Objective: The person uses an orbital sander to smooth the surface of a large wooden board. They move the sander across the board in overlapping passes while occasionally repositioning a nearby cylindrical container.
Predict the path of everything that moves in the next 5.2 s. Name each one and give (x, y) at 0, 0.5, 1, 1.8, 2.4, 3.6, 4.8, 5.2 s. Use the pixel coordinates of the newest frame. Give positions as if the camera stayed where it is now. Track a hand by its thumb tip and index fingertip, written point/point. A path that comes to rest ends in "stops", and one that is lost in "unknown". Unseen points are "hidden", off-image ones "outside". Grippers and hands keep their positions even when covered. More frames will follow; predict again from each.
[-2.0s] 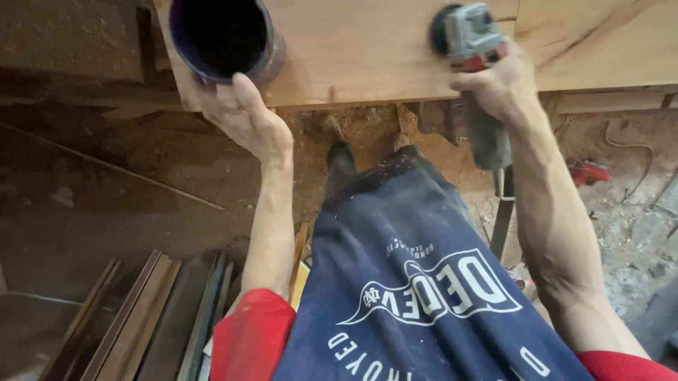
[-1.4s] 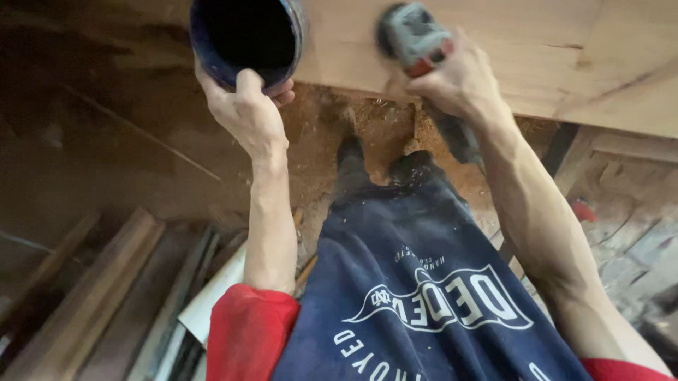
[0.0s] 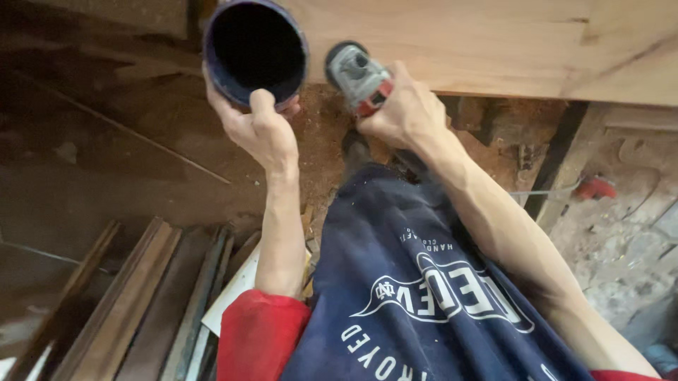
grey and red electric sander: (373, 99) (555, 102) (428, 33) (532, 38) (632, 102) (650, 109) (656, 97) (615, 128)
purple cylindrical container: (256, 55) (298, 42) (286, 58) (373, 32) (340, 158) stops
left hand: (261, 96)/(208, 59) (299, 83)/(269, 45) (298, 96)/(245, 60) (380, 56)/outside (392, 38)/(362, 11) (493, 89)/(505, 41) (517, 91)/(522, 46) (500, 121)/(488, 82)
right hand: (369, 129)/(391, 83) (524, 111)/(553, 84) (414, 62)/(446, 18) (513, 42)/(528, 34) (614, 100)/(619, 95) (632, 113)/(655, 102) (647, 110)/(663, 95) (605, 144)/(607, 125)

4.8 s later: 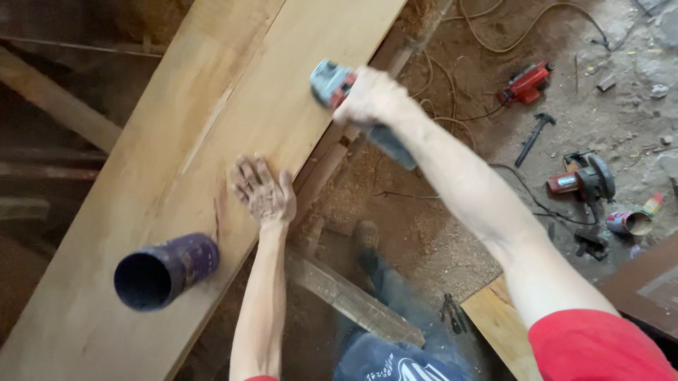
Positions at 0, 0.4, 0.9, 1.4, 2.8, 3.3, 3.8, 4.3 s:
grey and red electric sander: (350, 101) (332, 157) (398, 108) outside (270, 168) (280, 112) (194, 144) outside
left hand: (287, 173)/(255, 155) (296, 201)/(258, 193) (313, 194)/(278, 189) (330, 190)/(285, 186) (259, 200)/(225, 206) (290, 175)/(239, 168) (285, 163)/(246, 158) (286, 162)/(240, 156)
right hand: (345, 120)/(362, 86) (328, 181)/(338, 151) (390, 132)/(385, 98) (492, 16)/outside (269, 194)/(268, 160) (269, 135)/(268, 104) (198, 163)/(195, 122) outside

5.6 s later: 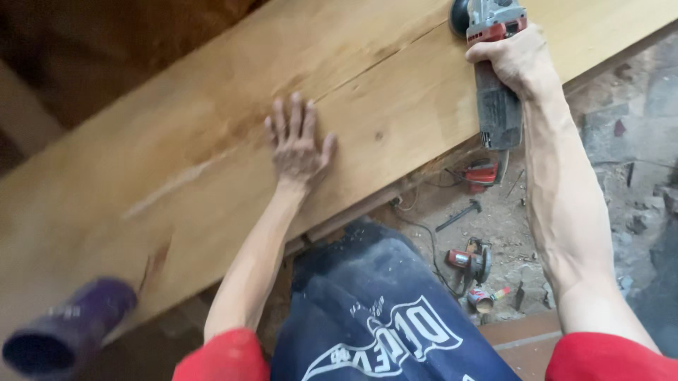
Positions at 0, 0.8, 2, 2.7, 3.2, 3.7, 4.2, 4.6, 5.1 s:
grey and red electric sander: (495, 53) (282, 131) (520, 27) (593, 17) (370, 92) (356, 121) (375, 111) (247, 185) (170, 259)
left hand: (331, 138)/(309, 105) (251, 168)/(216, 150) (410, 99)/(389, 61) (400, 103)/(377, 63) (354, 115)/(337, 83) (369, 115)/(363, 83) (387, 95)/(381, 65) (243, 180)/(232, 153) (142, 254)/(139, 226)
right hand: (472, 57)/(484, 42) (269, 156)/(292, 111) (497, 37)/(529, 3) (572, 13)/outside (358, 114)/(374, 81) (350, 123)/(353, 102) (364, 106)/(358, 81) (239, 187)/(229, 159) (152, 253)/(155, 226)

